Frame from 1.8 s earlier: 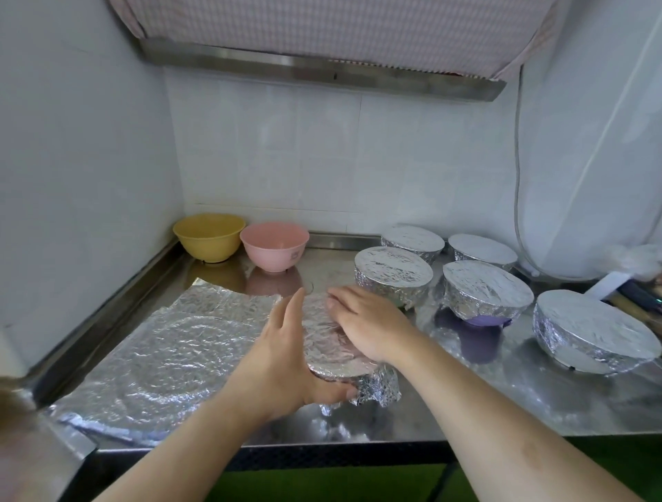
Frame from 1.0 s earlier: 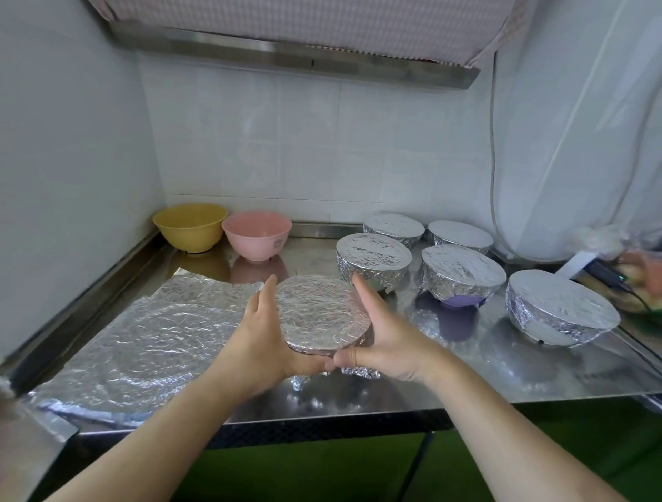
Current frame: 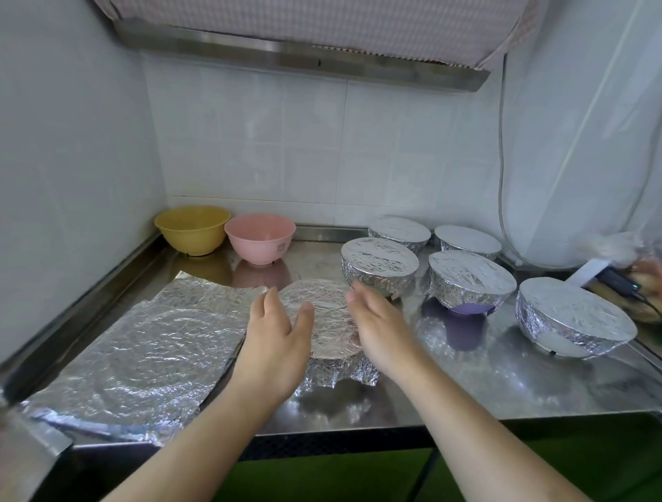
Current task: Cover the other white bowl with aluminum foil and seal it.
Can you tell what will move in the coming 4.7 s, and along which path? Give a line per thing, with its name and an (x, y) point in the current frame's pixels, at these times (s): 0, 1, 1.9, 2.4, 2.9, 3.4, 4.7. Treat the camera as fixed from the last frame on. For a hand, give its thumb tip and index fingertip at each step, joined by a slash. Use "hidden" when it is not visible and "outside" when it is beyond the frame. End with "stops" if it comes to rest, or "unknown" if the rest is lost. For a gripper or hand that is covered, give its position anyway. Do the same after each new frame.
left hand: (308, 302)/(275, 283) (326, 285)/(325, 289) (291, 265)/(314, 274) (276, 277)/(304, 278) (273, 284)/(286, 294) (353, 358)/(278, 286) (356, 395)/(284, 282)
right hand: (348, 289)/(351, 271) (368, 266)/(361, 262) (353, 280)/(343, 306) (356, 280)/(347, 297) (365, 288)/(356, 299) (358, 301)/(367, 279) (362, 270)/(354, 262)

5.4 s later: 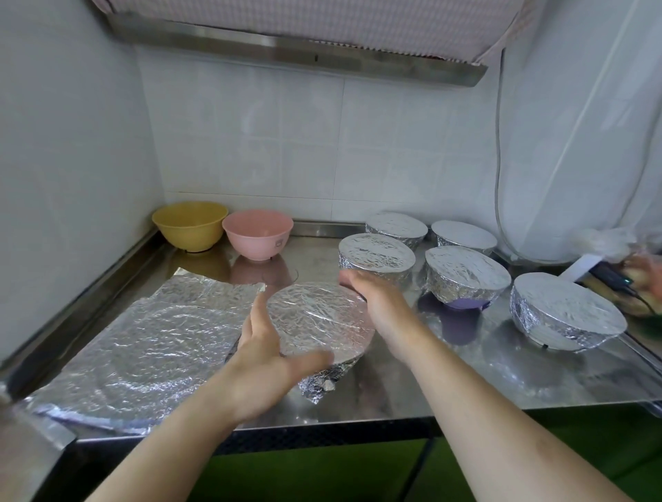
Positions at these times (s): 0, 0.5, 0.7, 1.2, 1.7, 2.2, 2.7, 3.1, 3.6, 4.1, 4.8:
foil-covered white bowl: (320, 331) (329, 332) (329, 331) (329, 329) (333, 329) (331, 330) (332, 329) (333, 331) (339, 331) (339, 330) (319, 334)
left hand: (330, 354)/(269, 283) (274, 294)/(285, 298) (292, 303)/(270, 289) (277, 311)/(286, 301) (284, 294)/(281, 275) (275, 311)/(283, 282) (279, 310)/(288, 302) (277, 304)/(278, 296) (290, 294)/(298, 279) (286, 308)/(292, 285) (316, 267)/(321, 288)
right hand: (347, 269)/(335, 272) (372, 295)/(354, 298) (368, 286)/(356, 284) (378, 304)/(356, 303) (348, 269)/(332, 264) (379, 276)/(344, 283) (387, 296)/(355, 291) (389, 296)/(359, 295) (389, 298)/(371, 295) (390, 314)/(374, 295) (341, 294)/(354, 270)

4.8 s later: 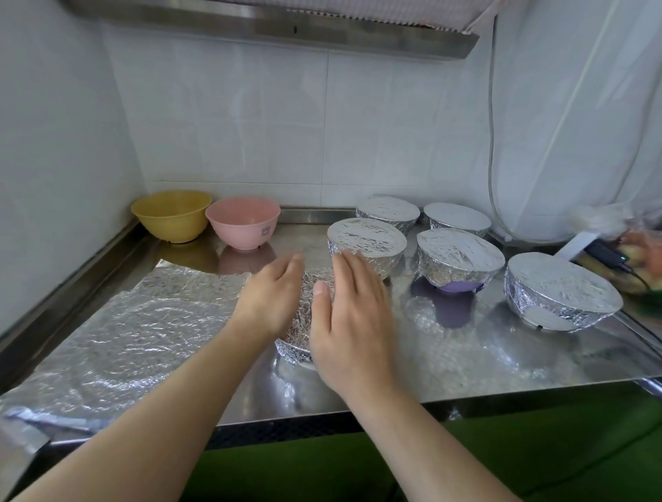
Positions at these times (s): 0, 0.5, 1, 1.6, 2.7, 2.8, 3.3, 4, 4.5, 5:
foil-covered white bowl: (304, 323) (304, 317) (328, 319) (328, 319) (323, 324) stops
left hand: (299, 253)/(307, 275) (273, 268)/(299, 269) (265, 287)/(285, 273) (274, 289)/(295, 286) (310, 261)/(317, 274) (311, 260)/(318, 273) (300, 268)/(309, 284) (287, 285)/(310, 279) (283, 284)/(303, 275) (276, 290)/(295, 288)
right hand: (325, 280)/(339, 255) (320, 302)/(326, 262) (392, 288)/(361, 278) (382, 293)/(358, 286) (337, 268)/(331, 272) (340, 272)/(334, 280) (346, 279)/(344, 288) (357, 289)/(363, 297) (362, 289)/(357, 297) (372, 291)/(351, 291)

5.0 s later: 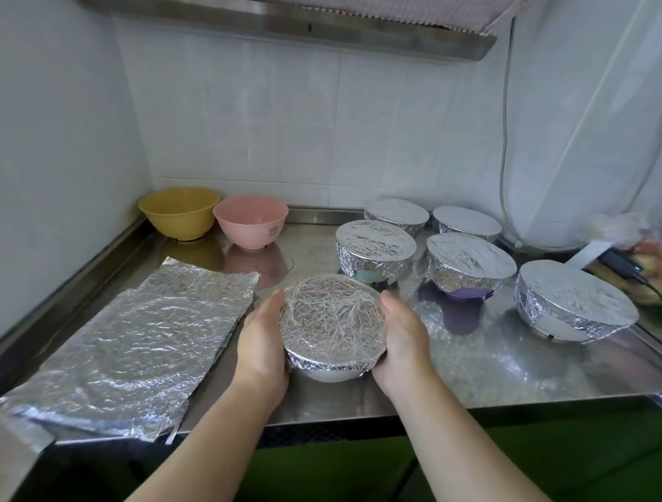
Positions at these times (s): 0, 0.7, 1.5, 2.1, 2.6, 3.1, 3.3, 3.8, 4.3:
left hand: (285, 293)/(303, 291) (275, 298)/(288, 293) (344, 367)/(282, 287) (347, 384)/(302, 307) (371, 382)/(296, 255) (371, 381)/(294, 265) (372, 380)/(291, 267) (357, 390)/(284, 264) (361, 382)/(290, 262)
right hand: (381, 296)/(360, 295) (388, 300)/(366, 301) (341, 354)/(363, 298) (345, 378)/(366, 303) (387, 277)/(375, 281) (391, 295)/(374, 279) (393, 300)/(378, 282) (403, 292)/(378, 291) (399, 289)/(369, 282)

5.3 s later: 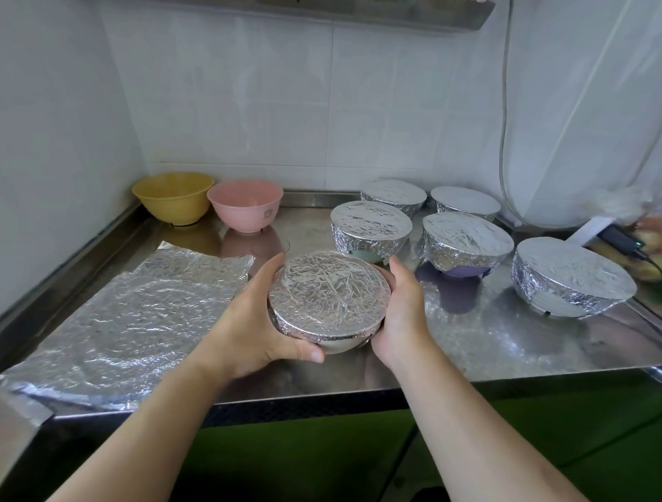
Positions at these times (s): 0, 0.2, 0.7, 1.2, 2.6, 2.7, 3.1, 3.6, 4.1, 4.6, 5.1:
left hand: (325, 365)/(288, 250) (331, 371)/(287, 252) (287, 267)/(277, 254) (267, 274)/(280, 254) (261, 273)/(274, 264) (267, 279)/(273, 274) (260, 286)/(267, 280) (254, 279)/(271, 266) (273, 281)/(286, 269) (266, 294)/(273, 278) (268, 284)/(278, 266)
right hand: (390, 256)/(357, 263) (387, 256)/(356, 262) (399, 254)/(363, 259) (380, 279)/(358, 275) (368, 251)/(350, 252) (359, 252)/(342, 256) (378, 250)/(348, 260) (388, 262)/(365, 265) (383, 276)/(363, 269) (391, 286)/(366, 277) (388, 290)/(363, 280)

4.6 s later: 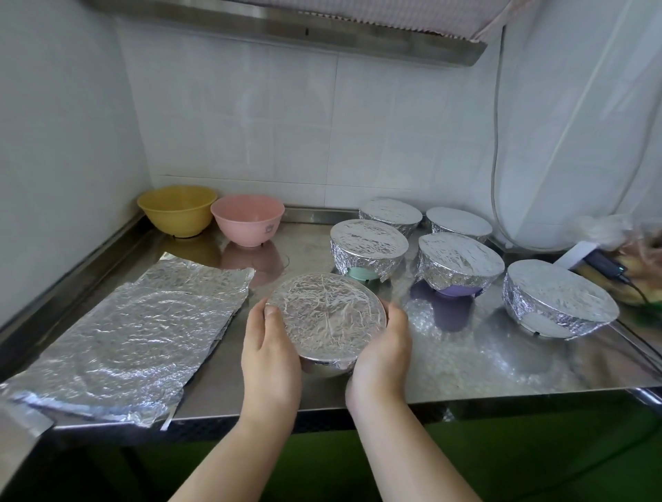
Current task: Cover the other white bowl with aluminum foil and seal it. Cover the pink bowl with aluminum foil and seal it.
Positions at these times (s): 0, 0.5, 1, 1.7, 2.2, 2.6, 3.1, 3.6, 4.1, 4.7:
foil-covered white bowl: (327, 323) (329, 324) (330, 324) (319, 283) (317, 174) (324, 198) (323, 218) stops
pink bowl with diced carrots: (247, 219) (247, 219) (247, 219) (247, 219) (247, 219) (247, 219) (247, 219) (248, 214) (257, 227) (323, 310)
left hand: (269, 309)/(275, 294) (271, 300)/(280, 282) (271, 298)/(273, 290) (254, 272)/(271, 264) (275, 138)/(264, 137) (301, 168)/(286, 172) (309, 190)/(293, 191) (258, 222)/(244, 210) (252, 239)/(235, 235) (315, 353)/(292, 323)
right hand: (389, 304)/(365, 295) (385, 308)/(361, 297) (388, 299)/(367, 297) (381, 271)/(368, 258) (358, 142)/(349, 152) (351, 171)/(348, 177) (350, 195)/(347, 199) (287, 214)/(277, 192) (259, 239)/(277, 234) (320, 358)/(366, 294)

